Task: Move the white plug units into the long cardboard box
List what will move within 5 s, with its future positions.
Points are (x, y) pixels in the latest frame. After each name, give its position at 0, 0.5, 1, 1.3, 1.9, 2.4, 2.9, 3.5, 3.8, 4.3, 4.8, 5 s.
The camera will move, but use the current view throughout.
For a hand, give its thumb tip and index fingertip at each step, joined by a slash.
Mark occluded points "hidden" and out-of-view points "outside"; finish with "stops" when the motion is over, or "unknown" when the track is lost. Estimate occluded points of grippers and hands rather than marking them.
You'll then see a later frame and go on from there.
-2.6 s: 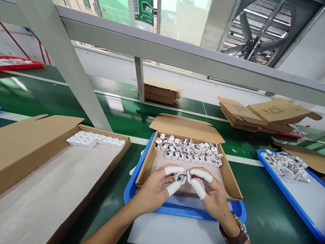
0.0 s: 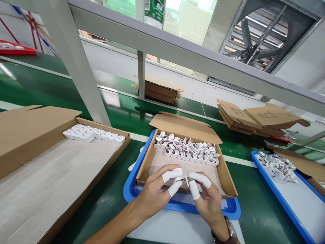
white plug unit: (181, 178) (181, 179) (181, 179) (180, 178) (176, 182) (180, 177) (182, 180) stops
right hand: (192, 184)/(191, 175) (194, 189)/(187, 180) (193, 187)/(187, 178) (192, 186)/(190, 176) (185, 194)/(181, 186) (188, 188)/(187, 178) (187, 185)/(185, 170) (186, 184)/(182, 173) (184, 185)/(180, 172) (185, 184)/(183, 168) (184, 184)/(182, 170) (184, 185)/(182, 172)

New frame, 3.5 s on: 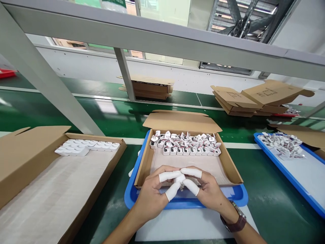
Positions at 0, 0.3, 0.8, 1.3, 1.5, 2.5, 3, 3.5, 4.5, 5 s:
left hand: (179, 184)/(184, 175) (179, 182)/(184, 177) (179, 183)/(184, 170) (180, 181)/(186, 174) (180, 182)/(185, 174) (177, 182)/(181, 172) (178, 183)/(184, 175) (177, 182)/(182, 168) (173, 177)/(177, 166) (176, 183)/(178, 165)
right hand: (185, 182)/(179, 171) (183, 184)/(178, 170) (183, 182)/(181, 165) (183, 182)/(180, 167) (183, 183)/(180, 170) (184, 184)/(181, 166) (183, 183)/(180, 167) (183, 183)/(181, 164) (182, 186)/(180, 166) (182, 185)/(179, 168)

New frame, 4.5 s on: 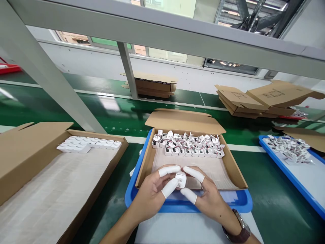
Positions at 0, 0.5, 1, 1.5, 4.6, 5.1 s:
white plug unit: (181, 180) (181, 178) (178, 179) (177, 176) hidden (91, 148)
left hand: (176, 180)/(180, 169) (179, 187)/(181, 167) (182, 191)/(181, 169) (183, 189)/(179, 165) unknown
right hand: (184, 190)/(183, 168) (185, 188)/(182, 170) (186, 187)/(183, 173) (189, 186)/(184, 177) outside (228, 159)/(219, 153)

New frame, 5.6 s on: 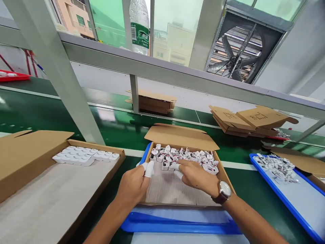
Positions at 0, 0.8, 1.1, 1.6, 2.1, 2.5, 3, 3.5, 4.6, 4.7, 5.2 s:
white plug unit: (166, 165) (161, 173) (171, 183) (171, 200) (175, 198) (176, 199) (176, 198) (179, 198) (176, 194) (176, 194) (79, 179)
left hand: (149, 166)/(146, 178) (164, 177)/(168, 165) (171, 193)/(176, 174) (180, 209)/(182, 189) (178, 204)/(181, 187) (177, 203)/(182, 193) (178, 204)/(183, 197) (177, 206)/(184, 201) (178, 203)/(180, 185) (178, 202)/(180, 184) (90, 180)/(96, 166)

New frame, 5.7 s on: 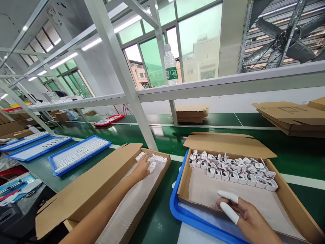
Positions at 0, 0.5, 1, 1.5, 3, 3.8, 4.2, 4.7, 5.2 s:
white plug unit: (210, 172) (210, 172) (210, 172) (209, 171) (215, 200) (213, 203) (215, 205) (215, 199) (215, 196)
left hand: (150, 169)/(149, 172) (149, 168)/(152, 165) (169, 159)/(169, 160) (215, 175)/(213, 168) (216, 207)/(221, 190) (216, 211)/(220, 195) (215, 208)/(221, 194) (213, 204)/(213, 186) (212, 203)/(207, 180)
right hand: (222, 207)/(216, 198) (222, 209)/(216, 202) (224, 210)/(226, 216) (224, 205)/(223, 211) (231, 213)/(218, 200) (222, 210)/(216, 196) (218, 210)/(215, 200) (222, 205)/(218, 195) (221, 204)/(217, 192)

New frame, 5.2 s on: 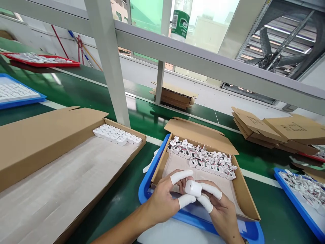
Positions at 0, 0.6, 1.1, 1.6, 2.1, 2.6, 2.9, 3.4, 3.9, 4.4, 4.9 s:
white plug unit: (193, 188) (194, 189) (197, 190) (197, 192) (198, 194) stops
left hand: (193, 198)/(194, 174) (193, 196)/(198, 183) (193, 196)/(203, 185) (193, 199)/(204, 193) (193, 200)/(203, 196) (194, 201)/(208, 195) (193, 199)/(204, 192) (194, 201)/(205, 193) (194, 200)/(203, 194) (194, 203)/(204, 193) (193, 200)/(202, 190)
right hand: (200, 198)/(198, 186) (201, 200)/(199, 189) (200, 199)/(197, 182) (200, 202)/(197, 185) (201, 203)/(197, 187) (199, 204)/(197, 188) (199, 202)/(197, 186) (198, 203)/(196, 187) (198, 205)/(198, 190) (200, 205)/(199, 192) (198, 203)/(197, 188)

